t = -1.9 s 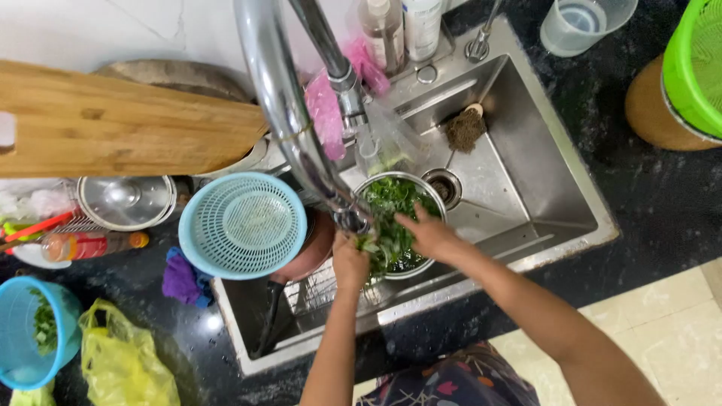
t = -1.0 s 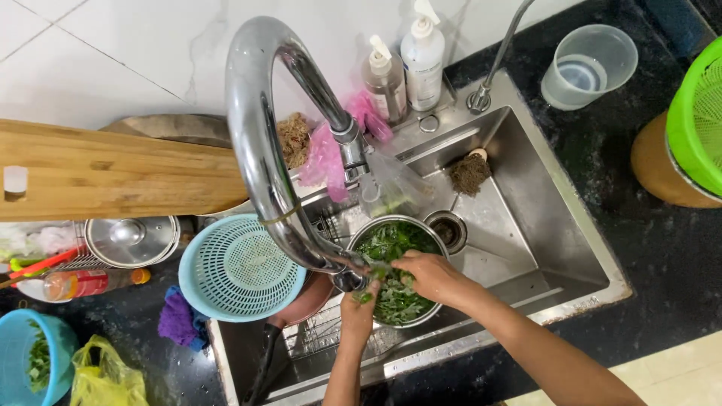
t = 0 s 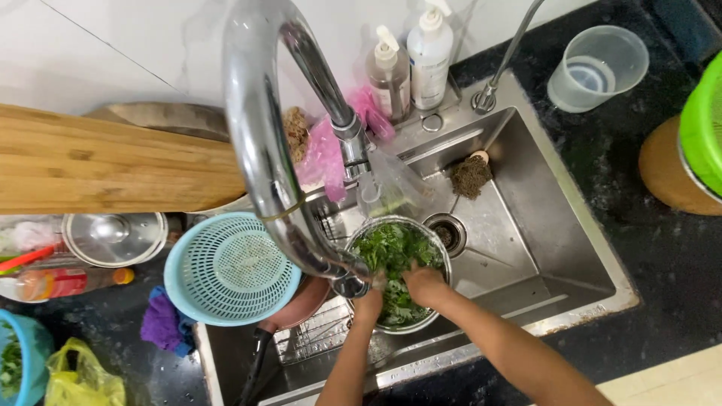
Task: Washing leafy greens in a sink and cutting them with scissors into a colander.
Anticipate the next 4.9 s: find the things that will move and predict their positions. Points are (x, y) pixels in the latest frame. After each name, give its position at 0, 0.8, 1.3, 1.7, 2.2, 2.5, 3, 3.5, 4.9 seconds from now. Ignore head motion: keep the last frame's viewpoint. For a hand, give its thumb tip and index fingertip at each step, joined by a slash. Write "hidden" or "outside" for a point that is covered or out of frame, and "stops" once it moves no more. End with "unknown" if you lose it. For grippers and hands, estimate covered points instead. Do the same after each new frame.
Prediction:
bunch of leafy greens: (394, 289) (395, 275) (383, 266) (371, 282) (379, 266) (385, 264) (385, 269) (383, 271) (379, 276)
chrome gooseneck faucet: (250, 90) (250, 90) (250, 90) (250, 90) (324, 213) (355, 204) (468, 48) stops
left hand: (382, 273)/(376, 272) (383, 262)/(378, 260) (376, 265)/(372, 256) (355, 262)/(354, 251) (367, 249)/(361, 234) (374, 245)/(374, 232) (376, 250)/(368, 238) (379, 254)/(371, 243) (351, 236)/(360, 233)
right hand: (416, 287)/(407, 276) (414, 281)/(402, 255) (413, 282)/(418, 278) (388, 250)/(362, 210) (357, 286)/(362, 255) (379, 263)/(384, 241) (358, 198)/(352, 172) (324, 160)/(330, 164) (377, 281)/(364, 227)

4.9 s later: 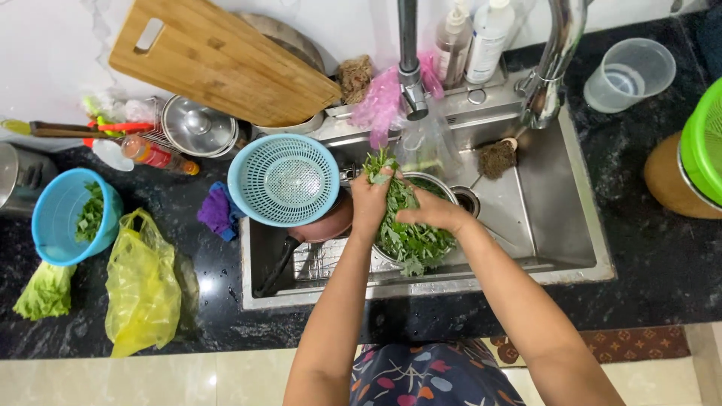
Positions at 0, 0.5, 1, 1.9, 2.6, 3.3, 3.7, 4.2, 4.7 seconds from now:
bunch of leafy greens: (402, 212) (395, 202) (435, 211) (486, 237) (435, 187) (377, 224) (345, 226) stops
left hand: (388, 169)/(395, 170) (380, 182)/(376, 169) (363, 213)/(371, 214) (351, 220)/(336, 200) (351, 205)/(359, 205) (378, 211)/(377, 206) (341, 209)/(342, 210) (343, 211)/(339, 207) (349, 218)/(347, 213)
right hand: (400, 212)/(396, 174) (388, 218)/(394, 205) (431, 210)/(439, 205) (454, 228)/(459, 218) (424, 187)/(433, 180) (401, 223)/(397, 196) (490, 217)/(485, 203) (459, 206)/(460, 197) (473, 189)/(475, 190)

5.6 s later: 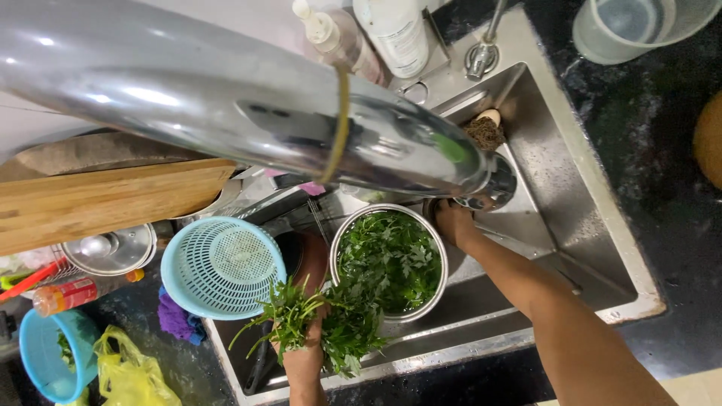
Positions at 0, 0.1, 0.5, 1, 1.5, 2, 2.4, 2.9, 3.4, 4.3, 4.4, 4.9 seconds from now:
bunch of leafy greens: (323, 319) (325, 318) (324, 323) (327, 342) (320, 357) (311, 363) (305, 359) (320, 337) (337, 325) (324, 334) (322, 336) (312, 341)
small green leaf scrap: hidden hidden hidden (448, 250) (416, 245) (364, 174) (373, 189) hidden hidden hidden hidden hidden
left hand: (316, 306)/(319, 302) (315, 306)/(324, 305) (319, 309)/(319, 305) (321, 328)/(315, 321) (316, 342)/(311, 338) (307, 345)/(302, 340) (298, 344)/(291, 332) (319, 323)/(315, 317) (334, 313)/(331, 305) (321, 320)/(318, 312) (319, 322)/(315, 313) (309, 327)/(308, 320)
right hand: (447, 223)/(443, 217) (447, 219)/(448, 209) (476, 213)/(457, 207) (459, 240)/(450, 242) (440, 254)/(418, 232) (376, 192)/(357, 179) (407, 204)/(383, 199) (403, 252)/(403, 253) (452, 229)/(440, 215) (452, 205)/(434, 192) (435, 202)/(418, 191) (396, 192)/(373, 181)

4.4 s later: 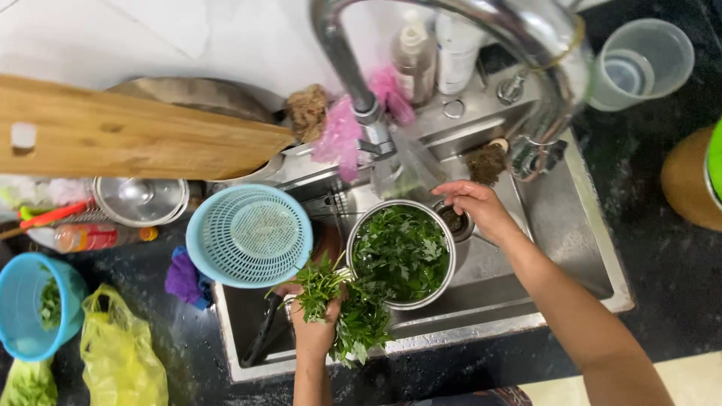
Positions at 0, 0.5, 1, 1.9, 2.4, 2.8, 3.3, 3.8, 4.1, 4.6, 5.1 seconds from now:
right hand: (455, 202)/(442, 190) (420, 189)/(401, 175) (411, 192)/(401, 189) (403, 182)/(397, 164) (480, 240)/(466, 229) (459, 244)/(449, 231) (475, 210)/(459, 203) (418, 183)/(397, 161) (403, 167)/(402, 164) (404, 180)/(396, 163) (409, 213)/(396, 209)

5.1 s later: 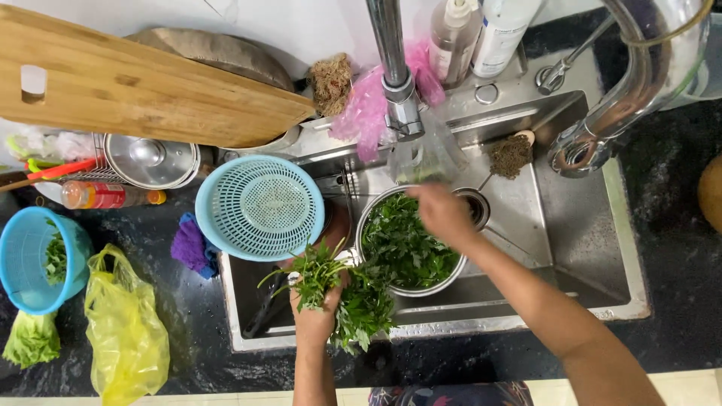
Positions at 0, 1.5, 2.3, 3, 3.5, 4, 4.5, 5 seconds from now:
bunch of leafy greens: (341, 292) (310, 316) (285, 313) (264, 292) (265, 280) (254, 291) (254, 300) (256, 305)
left hand: (342, 278)/(340, 270) (310, 307)/(307, 297) (255, 306)/(264, 300) (235, 277)/(246, 265) (254, 256)/(268, 240) (243, 263)/(248, 248) (240, 276)/(247, 262) (238, 276)/(247, 260)
right hand: (422, 199)/(409, 193) (428, 233)/(442, 241) (424, 232)/(412, 218) (302, 284)/(295, 259) (279, 287)/(280, 276) (274, 281)/(276, 271) (277, 265)/(276, 264) (229, 268)/(229, 258)

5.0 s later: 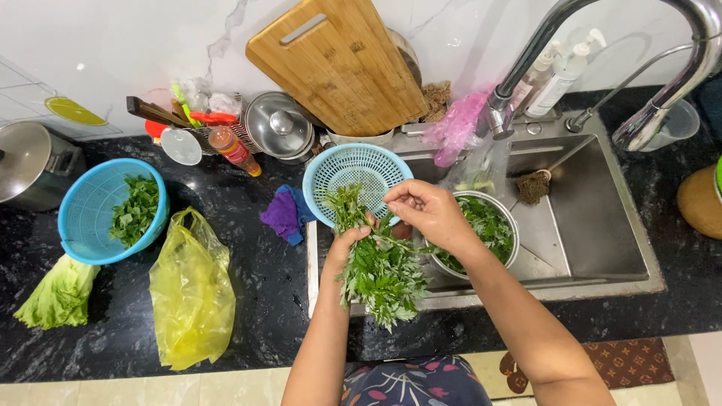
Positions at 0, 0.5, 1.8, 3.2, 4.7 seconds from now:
bunch of leafy greens: (375, 259) (371, 252) (355, 251) (348, 252) (341, 256)
left hand: (368, 230)/(370, 221) (361, 218)/(372, 218) (342, 218)/(345, 211) (330, 221)/(334, 216) (327, 239)/(328, 233)
right hand: (391, 206)/(387, 201) (405, 214)/(404, 202) (401, 256)/(394, 249) (445, 220)/(437, 218) (474, 162)/(479, 161)

